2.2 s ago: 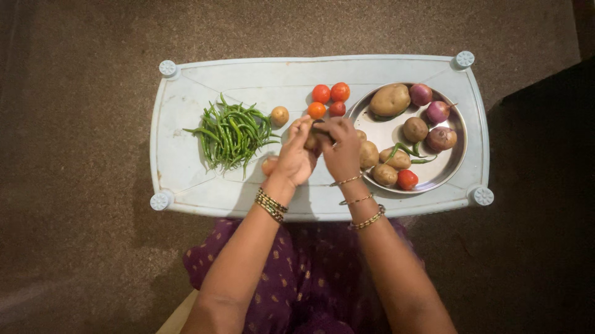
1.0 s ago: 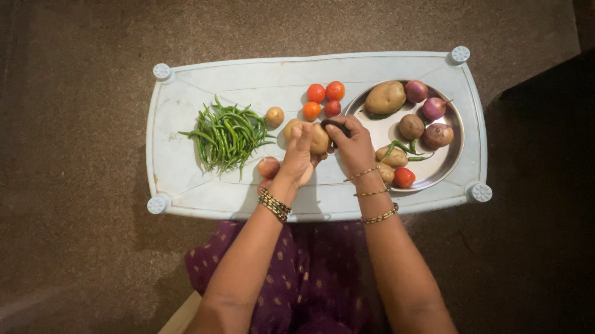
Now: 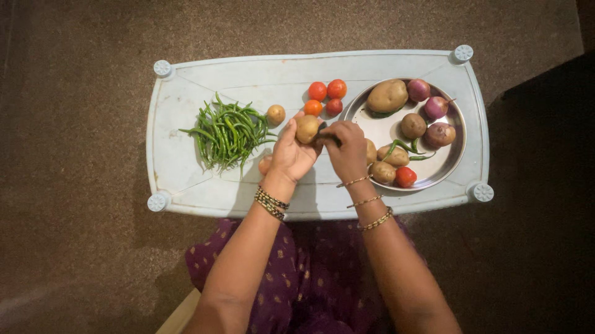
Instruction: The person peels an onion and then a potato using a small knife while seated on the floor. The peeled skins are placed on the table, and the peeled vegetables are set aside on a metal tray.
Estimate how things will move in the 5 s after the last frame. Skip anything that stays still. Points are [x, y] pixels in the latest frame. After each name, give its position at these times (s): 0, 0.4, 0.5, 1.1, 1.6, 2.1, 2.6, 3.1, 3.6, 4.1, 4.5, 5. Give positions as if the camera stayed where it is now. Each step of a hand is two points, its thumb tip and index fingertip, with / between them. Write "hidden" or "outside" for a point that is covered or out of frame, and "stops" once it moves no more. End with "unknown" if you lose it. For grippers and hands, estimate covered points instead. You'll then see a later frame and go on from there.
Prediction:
small brown potato: [308, 129] [315, 132] [312, 132] [319, 145] [319, 143] [308, 135] [313, 132] [314, 137] [317, 140] [314, 138] [319, 137] [305, 125]
small dark scrub pad: [327, 137] [326, 128] [318, 131] [330, 131] [327, 130] [309, 136] [328, 130] [318, 127] [323, 126] [316, 132] [333, 123] [311, 133]
left hand: [291, 120]/[302, 113] [300, 123]/[308, 118] [297, 121]/[305, 118] [307, 126]/[318, 128] [319, 133]/[317, 127] [299, 121]/[305, 118] [313, 130]/[312, 114] [306, 124]/[312, 113] [308, 128]/[318, 119] [296, 122]/[317, 118] [312, 129]/[316, 117] [289, 120]/[299, 112]
right hand: [323, 139]/[324, 134] [326, 139]/[324, 131] [319, 144]/[317, 136] [326, 135]/[322, 126] [333, 127]/[329, 126] [313, 142]/[312, 128] [324, 138]/[322, 121] [322, 135]/[316, 124] [327, 132]/[324, 120] [319, 137]/[314, 126] [332, 126]/[329, 117] [314, 141]/[311, 134]

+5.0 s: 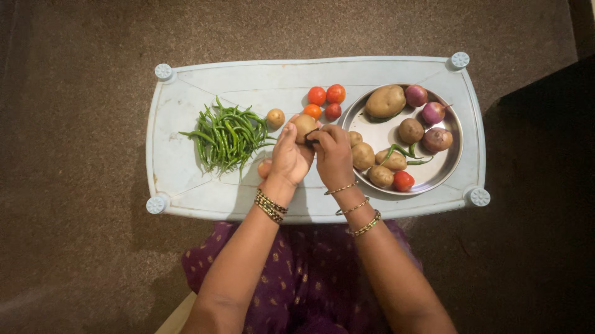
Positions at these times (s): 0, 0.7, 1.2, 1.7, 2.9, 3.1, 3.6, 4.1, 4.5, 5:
small brown potato: [305, 128] [312, 134] [315, 145] [311, 145] [302, 130] [309, 133] [315, 143] [301, 130] [320, 143] [303, 132]
small dark scrub pad: [311, 135] [320, 135] [319, 134] [312, 132] [301, 143] [310, 140] [323, 130] [302, 138] [326, 129] [300, 146]
left hand: [290, 123]/[300, 115] [296, 126]/[308, 118] [306, 128]/[318, 123] [301, 128]/[315, 126] [292, 125]/[298, 118] [297, 126]/[305, 121] [308, 129]/[312, 122] [290, 123]/[298, 117] [316, 136]/[317, 130] [292, 126]/[300, 118]
right hand: [315, 144]/[312, 136] [326, 139]/[323, 130] [321, 137]/[318, 127] [316, 138]/[313, 129] [303, 152]/[299, 144] [314, 140]/[309, 132] [325, 132]/[324, 125] [305, 146]/[303, 138] [330, 128]/[324, 123] [301, 152]/[299, 144]

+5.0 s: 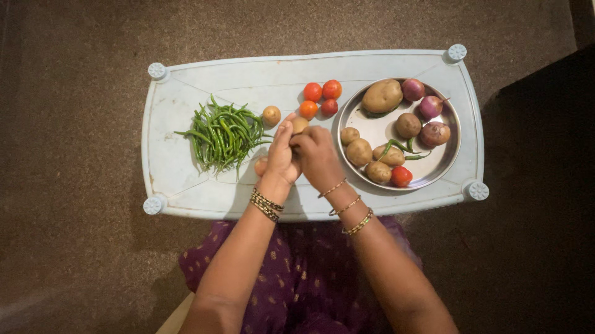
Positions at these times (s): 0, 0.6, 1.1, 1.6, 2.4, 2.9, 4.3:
small brown potato: [298, 129] [314, 138] [297, 127] [311, 138] [299, 126] [307, 132] [311, 134]
small dark scrub pad: [296, 144] [321, 125] [296, 139] [323, 130] [301, 139] [318, 131] [323, 128]
left hand: [287, 123]/[295, 115] [312, 133]/[310, 121] [286, 122]/[294, 113] [303, 128]/[309, 118] [289, 121]/[296, 110] [311, 135]/[305, 111] [305, 127]/[305, 115]
right hand: [296, 149]/[294, 141] [326, 123]/[322, 118] [301, 146]/[298, 139] [324, 131]/[323, 123] [307, 143]/[304, 133] [317, 132]/[316, 123] [322, 130]/[322, 122]

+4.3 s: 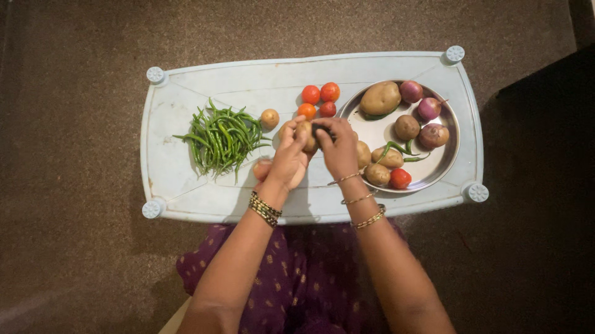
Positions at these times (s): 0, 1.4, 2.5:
small brown potato: [308, 136] [296, 131] [303, 140]
small dark scrub pad: [320, 131] [297, 138] [313, 138]
left hand: [302, 130]/[303, 118] [289, 128]/[292, 116] [299, 132]/[298, 117]
right hand: [319, 133]/[318, 125] [298, 148]/[296, 140] [308, 143]/[309, 132]

